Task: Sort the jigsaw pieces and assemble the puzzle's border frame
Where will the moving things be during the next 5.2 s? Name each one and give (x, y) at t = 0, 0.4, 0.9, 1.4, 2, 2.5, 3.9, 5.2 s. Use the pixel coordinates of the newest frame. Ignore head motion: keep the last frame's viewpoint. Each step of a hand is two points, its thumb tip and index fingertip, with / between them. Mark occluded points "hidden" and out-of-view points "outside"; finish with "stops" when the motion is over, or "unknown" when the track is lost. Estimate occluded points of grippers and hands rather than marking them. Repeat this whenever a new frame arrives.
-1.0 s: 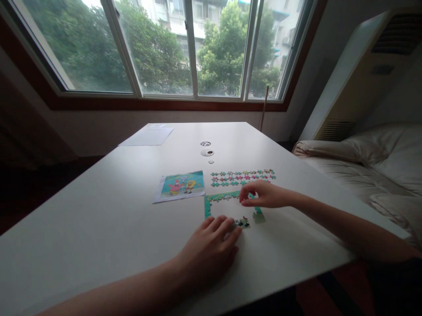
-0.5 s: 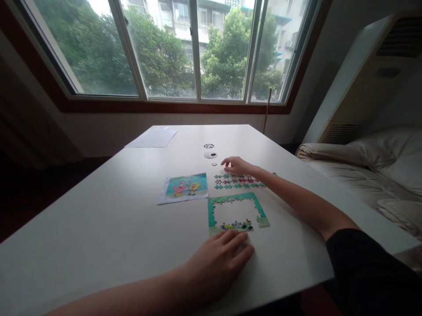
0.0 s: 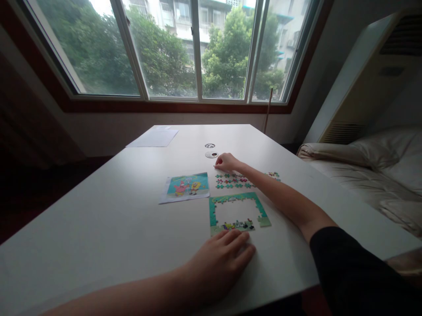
light green jigsaw edge piece: (216, 167) (228, 172) (255, 212) (256, 222) (258, 222) (257, 223) (257, 223) (259, 232)
left hand: (246, 262)/(254, 251) (246, 260)/(253, 249) (251, 257)/(258, 248) (246, 257)/(259, 247) (248, 256)/(258, 248) (256, 264)/(260, 245) (259, 268)/(261, 242) (247, 259)/(254, 235)
right hand: (216, 168)/(217, 167) (229, 174)/(229, 171) (258, 211)/(256, 209) (259, 223)/(256, 221) (261, 219)/(260, 217) (260, 222)/(260, 220) (260, 221)/(259, 219) (269, 218)/(261, 208)

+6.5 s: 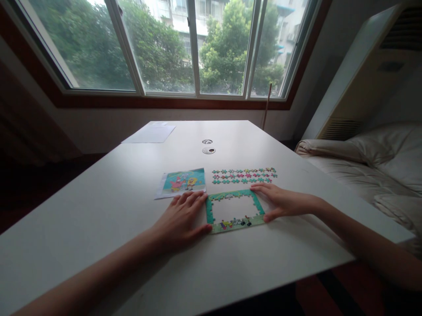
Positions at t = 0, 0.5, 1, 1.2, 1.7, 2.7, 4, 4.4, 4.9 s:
teal and pink jigsaw piece: (268, 180) (268, 180) (268, 180) (268, 180) (268, 180) hidden (272, 183) (251, 190) (224, 209)
left hand: (211, 225)/(209, 196) (203, 216)/(198, 199) (202, 219)/(200, 202) (202, 220)/(204, 203) (204, 223)/(205, 204) (206, 221)/(210, 206) stops
right hand: (267, 222)/(251, 189) (264, 224)/(249, 190) (265, 226)/(250, 191) (266, 226)/(250, 191) (267, 228)/(252, 193) (269, 206)/(257, 187) (275, 186)/(274, 183) (254, 191)/(250, 187) (229, 209)/(225, 203)

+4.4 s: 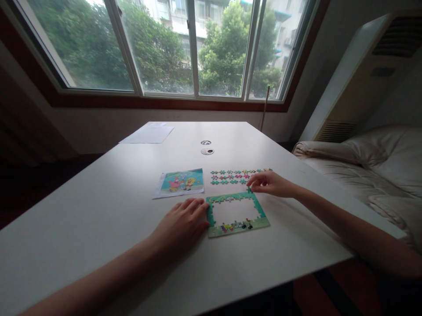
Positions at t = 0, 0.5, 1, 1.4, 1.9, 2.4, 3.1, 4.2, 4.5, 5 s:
teal and pink jigsaw piece: (249, 190) (223, 208) (223, 209) (221, 209) (219, 206) stops
right hand: (252, 190)/(248, 187) (227, 208)/(224, 203) (228, 209)/(229, 209) (226, 209)/(226, 208) (222, 204)/(224, 204) (224, 203)/(222, 203) (225, 206)/(223, 208) (238, 200)/(231, 198) (261, 175)/(259, 176) (264, 176)/(263, 177)

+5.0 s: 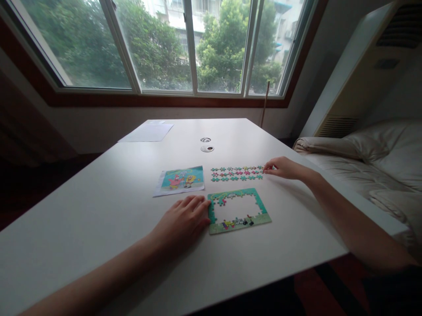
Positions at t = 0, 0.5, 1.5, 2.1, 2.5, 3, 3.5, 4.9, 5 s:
teal jigsaw piece: (252, 177) (252, 177) (253, 178) (236, 183) (218, 205) (217, 201) (217, 200) (215, 205) (215, 206)
left hand: (206, 217)/(211, 204) (206, 217)/(211, 204) (206, 217)/(212, 204) (207, 215)/(212, 203) (217, 205)/(216, 207) (216, 202)/(214, 207) (215, 201)/(213, 208) (203, 206)/(218, 202) (203, 208)/(217, 203)
right hand: (265, 172)/(264, 173) (262, 174)/(260, 175) (255, 180)/(253, 178) (239, 187)/(236, 185) (222, 210)/(219, 197) (220, 205)/(219, 196) (223, 206)/(220, 197) (221, 206)/(218, 204) (221, 207)/(218, 205)

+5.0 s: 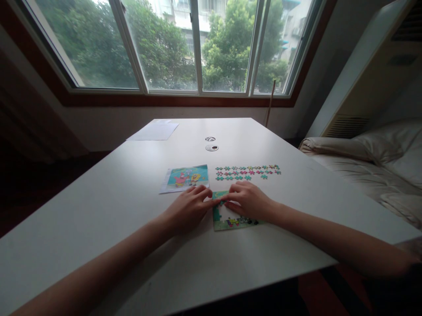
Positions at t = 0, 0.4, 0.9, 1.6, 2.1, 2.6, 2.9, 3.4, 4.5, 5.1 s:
left hand: (209, 205)/(223, 201) (210, 209)/(219, 206) (205, 208)/(220, 206) (190, 194)/(201, 189) (183, 193)/(188, 187) (168, 183)/(172, 180) (169, 183)/(172, 180) (168, 183)/(173, 180) (170, 183)/(173, 181) (193, 203)/(199, 202)
right hand: (226, 204)/(223, 202) (228, 202)/(223, 201) (244, 191)/(238, 191) (260, 192)/(260, 191) (259, 193)/(259, 191) (260, 194)/(261, 192) (259, 194)/(261, 192) (259, 194)/(261, 192) (261, 193)/(261, 191) (235, 182)/(233, 181)

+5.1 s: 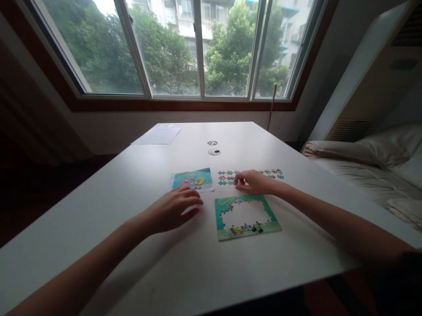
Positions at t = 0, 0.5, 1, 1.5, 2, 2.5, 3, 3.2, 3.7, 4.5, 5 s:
teal jigsaw piece: (222, 183) (222, 183) (220, 184) (227, 227) (223, 221) (224, 224) hidden hidden hidden hidden hidden
left hand: (197, 209)/(203, 207) (206, 240)/(221, 225) (210, 259)/(224, 237) (208, 259)/(223, 237) (208, 259)/(221, 238) (213, 264)/(228, 240) (221, 268)/(236, 247) (223, 266)/(235, 246) (225, 265)/(235, 247) stops
right hand: (238, 187)/(237, 187) (224, 185)/(224, 183) (226, 186)/(225, 184) (226, 224)/(223, 218) (225, 223)/(222, 217) (246, 198)/(248, 197) (286, 176)/(291, 177) (291, 177)/(296, 178) (292, 178)/(297, 180) (272, 181)/(271, 181) (272, 181)/(271, 181)

